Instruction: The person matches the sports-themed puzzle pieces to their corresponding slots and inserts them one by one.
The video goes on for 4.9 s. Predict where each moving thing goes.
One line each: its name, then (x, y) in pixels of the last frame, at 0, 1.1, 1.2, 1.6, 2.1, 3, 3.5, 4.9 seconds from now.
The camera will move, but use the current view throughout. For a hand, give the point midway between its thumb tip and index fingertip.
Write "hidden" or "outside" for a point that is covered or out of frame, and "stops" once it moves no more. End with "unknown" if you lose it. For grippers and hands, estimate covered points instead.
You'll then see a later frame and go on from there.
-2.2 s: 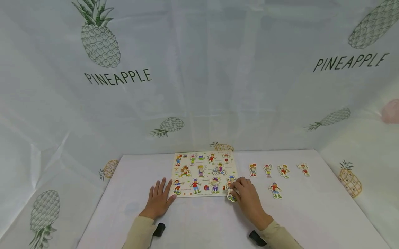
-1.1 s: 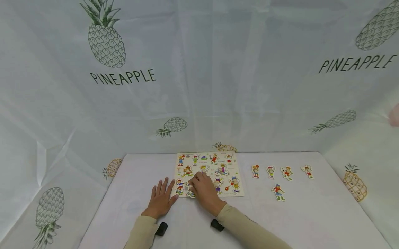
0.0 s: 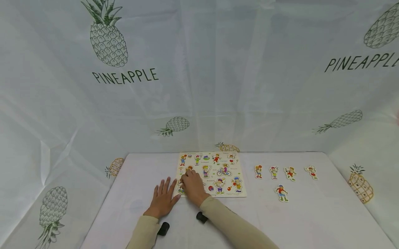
roller skater puzzle piece with red shirt and blue pants: (282, 193) (282, 193) (282, 193) (282, 193) (282, 193) (282, 193) (284, 194) (247, 187)
right hand: (181, 187) (210, 185) (216, 185) (237, 187) (262, 191) (285, 200) (287, 198) (250, 187)

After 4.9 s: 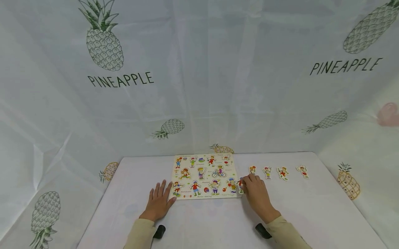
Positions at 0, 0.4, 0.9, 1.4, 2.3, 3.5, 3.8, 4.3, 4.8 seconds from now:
roller skater puzzle piece with red shirt and blue pants: (241, 187) (225, 185) (210, 185) (200, 187) (195, 187) stops
right hand: (244, 187) (228, 186) (212, 188) (201, 189) (195, 189) (218, 180) (235, 175) (251, 174) (256, 174)

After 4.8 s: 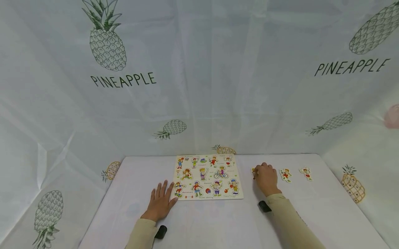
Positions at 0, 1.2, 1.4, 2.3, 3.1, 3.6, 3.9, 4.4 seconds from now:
basketball player puzzle piece: (255, 173) (253, 172) (248, 170) (211, 166) (188, 163) (181, 162) stops
right hand: (258, 176) (258, 175) (253, 172) (213, 168) (188, 163) (182, 163) stops

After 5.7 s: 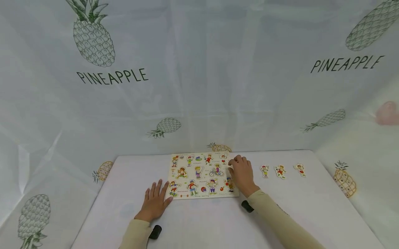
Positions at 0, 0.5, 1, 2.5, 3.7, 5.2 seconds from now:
green-shirted child puzzle piece: (265, 171) (265, 171) (265, 171) (265, 171) (251, 170) (218, 167)
right hand: (231, 169) (256, 173) (267, 174) (269, 173) (255, 170) (218, 166)

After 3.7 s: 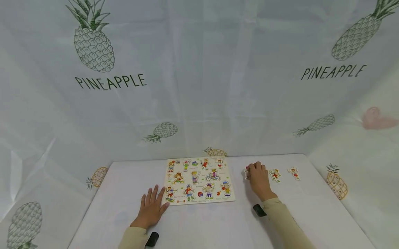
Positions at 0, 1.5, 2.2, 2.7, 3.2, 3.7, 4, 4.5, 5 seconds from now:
green-shirted child puzzle piece: (247, 173) (215, 171) (204, 169) (197, 167) (192, 166) (186, 165) stops
right hand: (251, 174) (215, 170) (204, 169) (197, 167) (192, 165) (187, 165) (187, 166) (186, 167) (190, 168)

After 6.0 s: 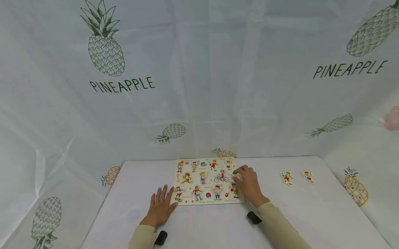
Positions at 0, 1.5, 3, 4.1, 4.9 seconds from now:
right hand: (235, 179) (263, 194) (295, 181) (290, 178) (290, 179)

